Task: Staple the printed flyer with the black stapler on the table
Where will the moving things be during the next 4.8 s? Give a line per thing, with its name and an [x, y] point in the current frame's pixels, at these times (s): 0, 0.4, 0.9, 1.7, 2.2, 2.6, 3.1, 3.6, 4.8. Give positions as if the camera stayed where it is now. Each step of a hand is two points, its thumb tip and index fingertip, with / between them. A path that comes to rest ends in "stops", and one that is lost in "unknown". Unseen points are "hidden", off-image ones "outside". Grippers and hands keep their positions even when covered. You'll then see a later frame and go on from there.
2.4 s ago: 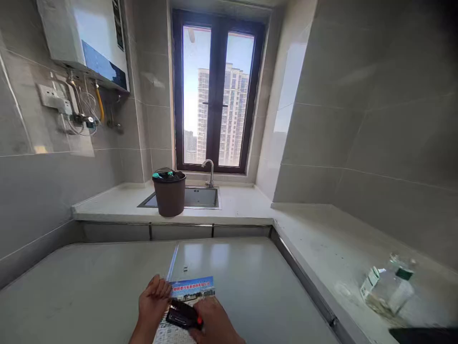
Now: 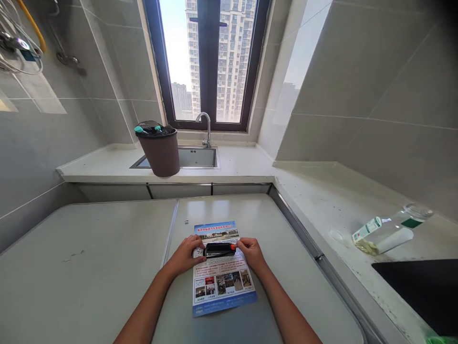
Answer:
left hand: [205, 259]/[204, 252] [206, 258]/[204, 252] [206, 259]/[204, 252] [206, 255]/[204, 252] [208, 240]/[210, 240] [203, 238]/[209, 236] [198, 238]/[207, 236] [199, 238]/[207, 237] [195, 232]/[198, 228]
right hand: [237, 241]/[236, 252] [237, 242]/[236, 251] [236, 245]/[246, 254] [222, 255]/[223, 246] [228, 248]/[226, 239] [235, 246]/[225, 240] [225, 256]/[217, 254] [224, 259]/[214, 258] [227, 253]/[224, 244]

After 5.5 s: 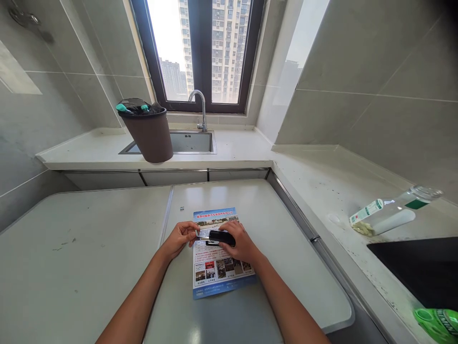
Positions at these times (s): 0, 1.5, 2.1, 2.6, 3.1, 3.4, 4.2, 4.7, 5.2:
small strip of staples: hidden hidden hidden [249, 218] [246, 202] stops
left hand: [197, 233]/[199, 231] [193, 235]/[197, 232] [168, 217]/[167, 219] [167, 217]/[167, 218] [169, 216]/[167, 219] [170, 216]/[168, 220] [186, 219]/[188, 216] [187, 221]/[188, 210] [183, 219]/[189, 217]
right hand: [223, 241]/[221, 231] [218, 243]/[214, 239] [254, 222]/[254, 222] [250, 218]/[250, 218] [252, 208]/[247, 202] [252, 203]/[246, 198] [242, 216]/[240, 218] [236, 218]/[233, 220] [237, 218]/[234, 220]

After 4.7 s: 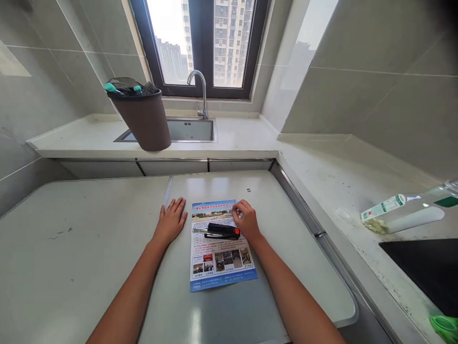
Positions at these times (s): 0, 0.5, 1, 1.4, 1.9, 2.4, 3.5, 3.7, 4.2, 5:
black stapler: [223, 231] [223, 231] [221, 231] [222, 231] [222, 221] [221, 223] stops
left hand: [185, 212]/[187, 202] [181, 211]/[187, 208] [193, 216]/[199, 217] [196, 218]/[203, 215] [197, 219]/[200, 215] [198, 221]/[198, 219] [195, 215]/[202, 210] [197, 217]/[203, 211] [204, 228]/[205, 224] [204, 229]/[205, 226]
right hand: [237, 211]/[233, 213] [238, 211]/[234, 213] [221, 227]/[219, 221] [216, 236]/[214, 227] [219, 227]/[217, 219] [217, 229]/[216, 221] stops

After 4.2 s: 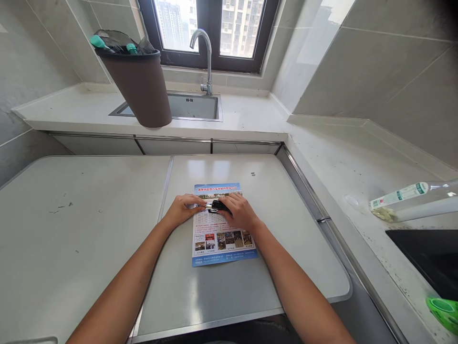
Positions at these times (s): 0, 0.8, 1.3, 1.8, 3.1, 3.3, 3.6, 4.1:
black stapler: [221, 205] [221, 206] [222, 206] [223, 205] [220, 207] [221, 207] [227, 201] [213, 211]
right hand: [218, 211]/[217, 203] [218, 211]/[217, 204] [218, 211]/[218, 203] [219, 210]/[218, 203] [217, 212]/[216, 204] [218, 212]/[216, 204] [226, 203]/[224, 196] [212, 214]/[206, 207]

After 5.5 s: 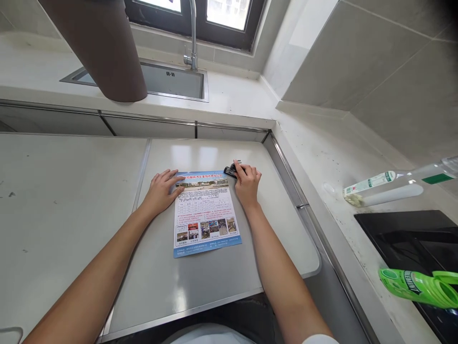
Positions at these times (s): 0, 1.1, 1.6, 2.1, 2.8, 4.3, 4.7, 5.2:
black stapler: [233, 172] [233, 174] [227, 180] [223, 183] [214, 187] [210, 187] stops
printed flyer: [205, 210] [197, 213] [191, 202] [191, 204] [189, 206] stops
left hand: [183, 187]/[185, 178] [175, 181]/[179, 178] [172, 179]/[170, 169] [172, 181]/[171, 172] [172, 182]/[174, 173] stops
right hand: [238, 173]/[233, 161] [237, 173]/[233, 162] [230, 178]/[223, 172] [224, 183]/[216, 176] [215, 187]/[206, 180] [214, 189]/[202, 182] stops

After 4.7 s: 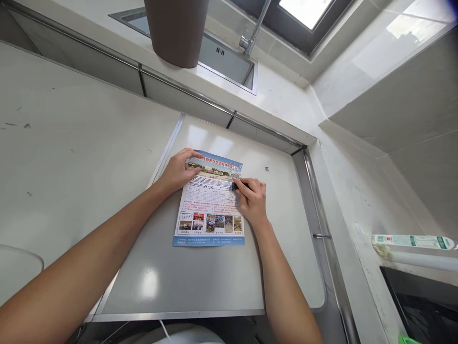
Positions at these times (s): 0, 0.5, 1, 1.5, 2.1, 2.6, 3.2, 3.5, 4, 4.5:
black stapler: [237, 185] [236, 186] [234, 188] [242, 183] [253, 182] [260, 180] [217, 188] [221, 188] [264, 209] [272, 216]
printed flyer: [211, 198] [211, 198] [211, 198] [213, 200] [217, 203] [216, 202] [215, 206] [219, 206] [262, 225] [268, 231]
left hand: [202, 169]/[205, 160] [202, 169]/[205, 160] [202, 169]/[205, 160] [201, 169]/[205, 160] [200, 171]/[207, 163] [202, 170]/[206, 169] [194, 156]/[195, 157] [190, 154]/[170, 162] [154, 143]/[139, 156] [153, 156]/[140, 160]
right hand: [240, 189]/[231, 179] [239, 189]/[230, 180] [237, 192]/[227, 185] [246, 188]/[238, 178] [253, 187]/[254, 178] [262, 186]/[263, 179] [218, 194]/[217, 186] [222, 197]/[222, 192] [265, 215]/[263, 209] [293, 213]/[281, 212]

